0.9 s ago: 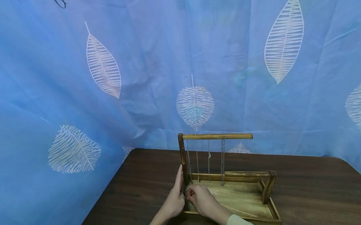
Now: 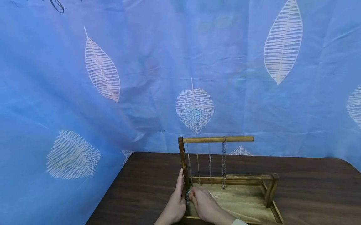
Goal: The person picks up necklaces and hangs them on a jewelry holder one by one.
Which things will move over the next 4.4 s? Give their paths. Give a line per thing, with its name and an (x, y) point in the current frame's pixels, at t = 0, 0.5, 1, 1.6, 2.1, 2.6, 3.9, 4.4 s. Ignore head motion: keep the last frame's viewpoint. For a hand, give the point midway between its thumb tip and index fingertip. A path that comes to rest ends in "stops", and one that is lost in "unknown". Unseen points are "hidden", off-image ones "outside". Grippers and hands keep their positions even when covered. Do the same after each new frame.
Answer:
chunky silver chain necklace: (188, 198) (188, 198) (187, 189) (189, 167) (188, 163) (191, 162) (218, 160) (230, 160)
right hand: (193, 198) (193, 189) (189, 170) (190, 143) (188, 138) (192, 137) (221, 137) (234, 136)

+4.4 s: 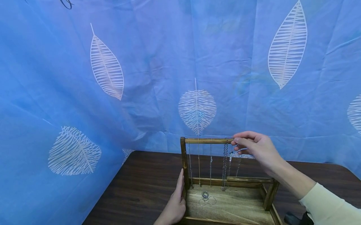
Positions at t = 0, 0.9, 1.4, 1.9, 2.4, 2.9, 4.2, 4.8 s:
chunky silver chain necklace: (232, 162) (255, 158) (259, 157) (249, 156) (239, 156) (233, 157) stops
right hand: (237, 138) (263, 132) (264, 130) (254, 130) (244, 132) (241, 138) (210, 193) (205, 207)

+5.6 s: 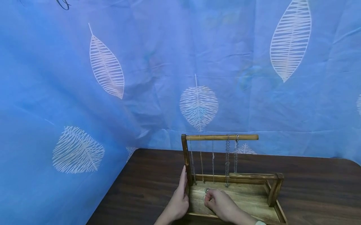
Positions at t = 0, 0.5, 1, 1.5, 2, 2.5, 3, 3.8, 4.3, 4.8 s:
thin necklace with ring pendant: (207, 192) (207, 192) (207, 192) (206, 196) (204, 198) (204, 199) (203, 199) (203, 198) (203, 191) (196, 183)
right hand: (209, 205) (207, 202) (209, 198) (209, 201) (208, 200) (207, 201) (206, 199) (200, 188) (195, 171) (191, 155)

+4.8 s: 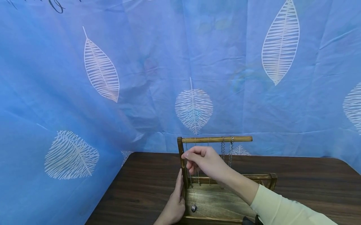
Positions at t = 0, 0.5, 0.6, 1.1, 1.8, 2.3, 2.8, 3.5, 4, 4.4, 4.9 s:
thin necklace with ring pendant: (193, 184) (194, 172) (194, 170) (191, 164) (200, 159) (208, 157) (221, 154) (243, 155) (254, 157) (256, 156) (250, 157)
right hand: (187, 158) (186, 142) (186, 139) (187, 133) (196, 129) (206, 126) (219, 122) (244, 125) (256, 125) (258, 126) (253, 127)

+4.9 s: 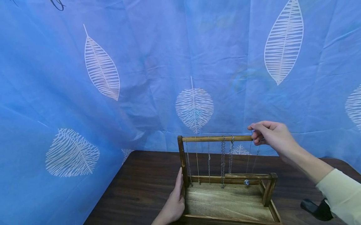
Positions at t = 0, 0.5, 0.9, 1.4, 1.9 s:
thin necklace with ring pendant: (250, 157) (250, 157) (244, 159) (245, 162) (245, 164)
right hand: (254, 127) (252, 128) (249, 130) (248, 135) (247, 145)

